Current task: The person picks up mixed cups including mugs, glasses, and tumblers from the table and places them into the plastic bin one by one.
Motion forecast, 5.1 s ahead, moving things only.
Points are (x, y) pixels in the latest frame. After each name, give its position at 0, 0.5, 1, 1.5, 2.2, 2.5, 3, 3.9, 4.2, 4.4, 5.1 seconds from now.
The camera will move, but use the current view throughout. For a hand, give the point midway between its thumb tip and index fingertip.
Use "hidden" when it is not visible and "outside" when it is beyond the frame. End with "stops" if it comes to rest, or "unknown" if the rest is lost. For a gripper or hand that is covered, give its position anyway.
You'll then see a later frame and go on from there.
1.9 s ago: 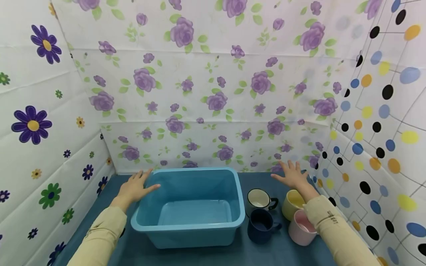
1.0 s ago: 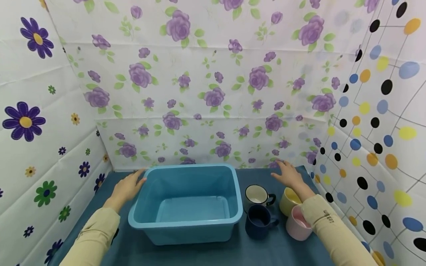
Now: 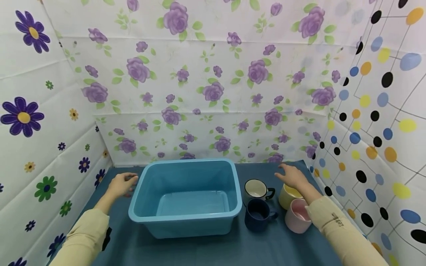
left hand: (137, 175) (132, 183) (135, 185) (133, 184) (135, 189) (136, 189) stops
right hand: (272, 170) (271, 174) (269, 179) (263, 187) (255, 197) (253, 202) (247, 206) (247, 208) stops

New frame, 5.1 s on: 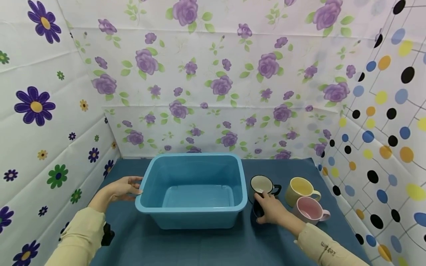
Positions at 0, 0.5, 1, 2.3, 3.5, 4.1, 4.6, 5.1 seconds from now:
dark blue mug: (260, 212) (260, 213) (259, 211) (260, 198) (260, 187) (250, 184) (238, 189) (228, 183)
right hand: (252, 206) (252, 205) (250, 203) (251, 189) (249, 174) (239, 173) (227, 177) (217, 173)

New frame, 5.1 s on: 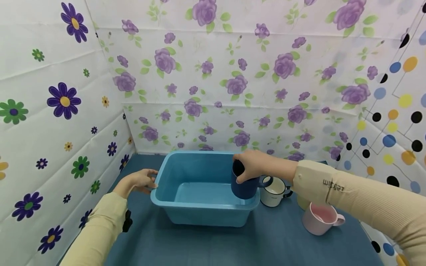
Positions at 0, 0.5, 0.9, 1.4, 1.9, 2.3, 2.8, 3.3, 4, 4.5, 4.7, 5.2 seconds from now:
dark blue mug: (244, 181) (234, 178) (223, 177) (213, 180) (207, 175) (204, 180) (199, 183) (190, 190) stops
right hand: (232, 171) (221, 168) (212, 168) (202, 170) (196, 167) (194, 171) (188, 176) (179, 182) stops

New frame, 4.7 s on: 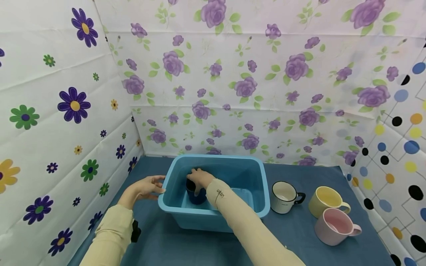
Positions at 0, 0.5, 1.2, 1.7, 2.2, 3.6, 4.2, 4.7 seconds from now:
right hand: (188, 185) (188, 185) (189, 183) (193, 182) (195, 184) (211, 190) (214, 196) (221, 196)

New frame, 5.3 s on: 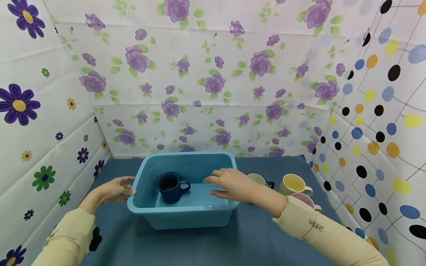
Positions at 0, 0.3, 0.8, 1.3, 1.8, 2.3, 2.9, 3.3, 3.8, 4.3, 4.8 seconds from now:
right hand: (205, 188) (214, 187) (224, 186) (234, 183) (241, 177) (246, 174) (245, 174) (244, 174) (243, 176) (242, 180) (243, 181)

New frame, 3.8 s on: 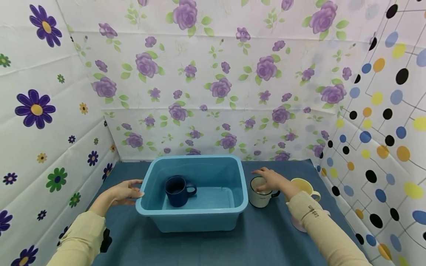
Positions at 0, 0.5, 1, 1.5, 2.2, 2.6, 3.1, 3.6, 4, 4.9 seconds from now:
white mug with black rim and handle: (260, 192) (260, 192) (260, 192) (260, 192) (260, 192) (260, 192) (262, 198) (260, 196) (255, 194) (243, 181)
right hand: (249, 180) (249, 183) (249, 185) (249, 187) (249, 189) (249, 188) (250, 188) (250, 186) (248, 184) (247, 176)

